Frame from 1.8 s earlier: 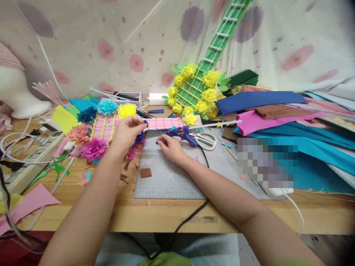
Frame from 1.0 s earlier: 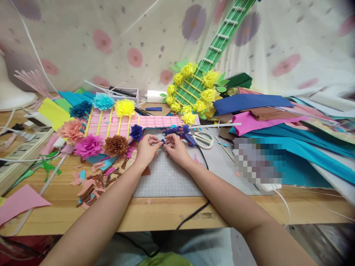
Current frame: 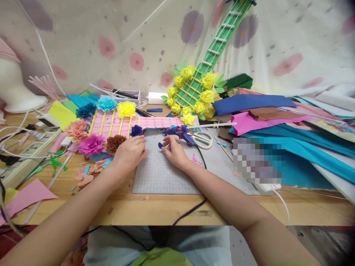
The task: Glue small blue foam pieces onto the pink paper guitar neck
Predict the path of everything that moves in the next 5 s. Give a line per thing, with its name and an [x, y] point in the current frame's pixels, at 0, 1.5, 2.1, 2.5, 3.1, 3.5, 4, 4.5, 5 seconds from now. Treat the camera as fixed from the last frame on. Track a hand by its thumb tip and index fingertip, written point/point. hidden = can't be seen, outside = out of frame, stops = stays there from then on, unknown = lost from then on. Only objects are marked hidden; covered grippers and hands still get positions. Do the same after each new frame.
left hand: [148, 150]/[146, 153] [162, 143]/[152, 138] [161, 142]/[150, 137] [161, 140]/[153, 137] [161, 137]/[150, 135] [162, 139]/[152, 136] [160, 136]/[151, 136] [162, 140]/[151, 138] [164, 140]/[152, 137]
right hand: [164, 148]/[164, 142] [161, 147]/[164, 140] [164, 145]/[165, 143] [162, 147]/[161, 140] [161, 144]/[161, 137] [162, 144]/[164, 139] [162, 143]/[165, 140] [163, 142]/[165, 139] [166, 141]/[166, 139]

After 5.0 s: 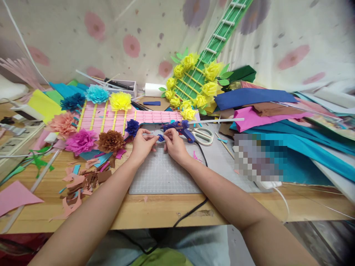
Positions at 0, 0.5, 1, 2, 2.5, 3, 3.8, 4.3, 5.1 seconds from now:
blue hot glue gun: [183, 129] [183, 129] [183, 129] [183, 129] [183, 129] [182, 128] [190, 130] [183, 134] [182, 134]
small blue foam leaf: [161, 137] [161, 138] [162, 137] [160, 134] [162, 134] [157, 131] [157, 133] stops
left hand: [162, 136]/[149, 133] [160, 139]/[150, 134] [160, 139]/[159, 132] [159, 133]/[154, 128] [160, 138]/[160, 130] [157, 134]/[154, 130] [156, 134]/[151, 131] stops
right hand: [165, 137]/[165, 136] [166, 139]/[166, 134] [165, 140]/[166, 134] [162, 140]/[164, 131] [164, 139]/[165, 132] [189, 144]/[194, 144] [182, 135]/[184, 136] [176, 139]/[175, 136] [176, 140]/[174, 136]

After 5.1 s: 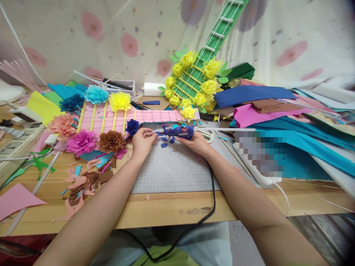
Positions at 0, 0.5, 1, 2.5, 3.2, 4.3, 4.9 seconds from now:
small blue foam leaf: [159, 134] [160, 133] [154, 128] [112, 121] hidden [127, 130] [128, 131]
left hand: [157, 134]/[152, 132] [159, 135]/[153, 132] [154, 130]/[149, 125] [111, 121]/[98, 117] [120, 128]/[116, 121] [120, 122]/[122, 122] [120, 124]/[122, 121]
right hand: [176, 139]/[175, 135] [176, 138]/[175, 134] [179, 131]/[183, 130] [124, 133]/[121, 120] [133, 130]/[126, 121] stops

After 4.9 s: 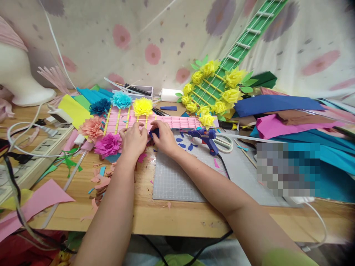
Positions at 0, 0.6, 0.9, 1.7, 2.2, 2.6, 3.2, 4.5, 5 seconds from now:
blue hot glue gun: [206, 137] [206, 137] [206, 137] [211, 135] [214, 133] [213, 132] [213, 138] [208, 143] [213, 137]
left hand: [143, 128]/[144, 125] [156, 128]/[155, 122] [178, 144]/[181, 139] [184, 152]/[183, 148] [181, 150]/[180, 149] [181, 143]/[180, 142] [181, 143]/[177, 138] [181, 143]/[178, 140] [183, 143]/[181, 141]
right hand: [155, 135]/[149, 126] [178, 134]/[173, 133] [203, 153]/[200, 154] [210, 144]/[213, 139] [214, 144]/[214, 135] [210, 144]/[209, 136] [205, 147]/[205, 142] [201, 148]/[199, 143] [206, 140]/[207, 140]

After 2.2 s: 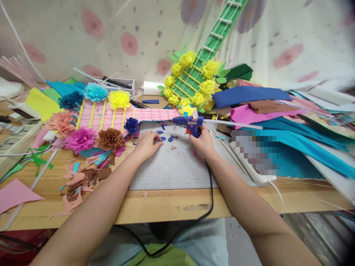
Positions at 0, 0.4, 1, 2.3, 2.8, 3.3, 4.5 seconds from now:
blue hot glue gun: [190, 124] [189, 123] [188, 128] [184, 133] [190, 128] [187, 128] [185, 128]
small blue foam leaf: [160, 132] [161, 132] [161, 133] [161, 133] [162, 133] [159, 132] [115, 115]
left hand: [161, 143]/[160, 142] [160, 136]/[160, 135] [160, 135]/[156, 131] [160, 136]/[157, 133] [162, 135]/[160, 133] [159, 134]/[154, 131] [114, 118]/[113, 115]
right hand: [191, 135]/[192, 127] [188, 135]/[188, 128] [181, 138]/[183, 134] [178, 139]/[178, 135] [184, 132]/[187, 132] [181, 132]/[189, 133] [121, 127]/[121, 120]

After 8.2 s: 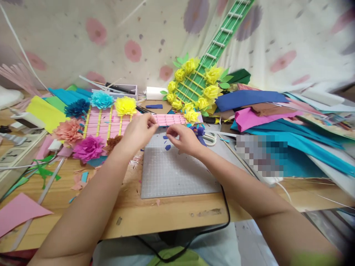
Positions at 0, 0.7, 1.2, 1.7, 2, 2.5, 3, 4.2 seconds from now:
blue hot glue gun: [197, 131] [197, 133] [197, 133] [203, 129] [205, 130] [205, 131] [200, 138] [197, 138]
small blue foam leaf: [166, 137] [171, 138] [174, 138] [170, 134] stops
left hand: [157, 125]/[156, 126] [178, 144]/[174, 141] [175, 141]/[176, 138] [168, 136]/[170, 135] [167, 133]/[169, 132] [173, 137]/[169, 133] stops
right hand: [169, 136]/[167, 137] [196, 141]/[207, 143] [192, 138]/[195, 136] [198, 135]/[200, 133] [199, 135]/[199, 133] [199, 137]/[196, 138] [192, 143]/[192, 142] [189, 143]/[188, 142]

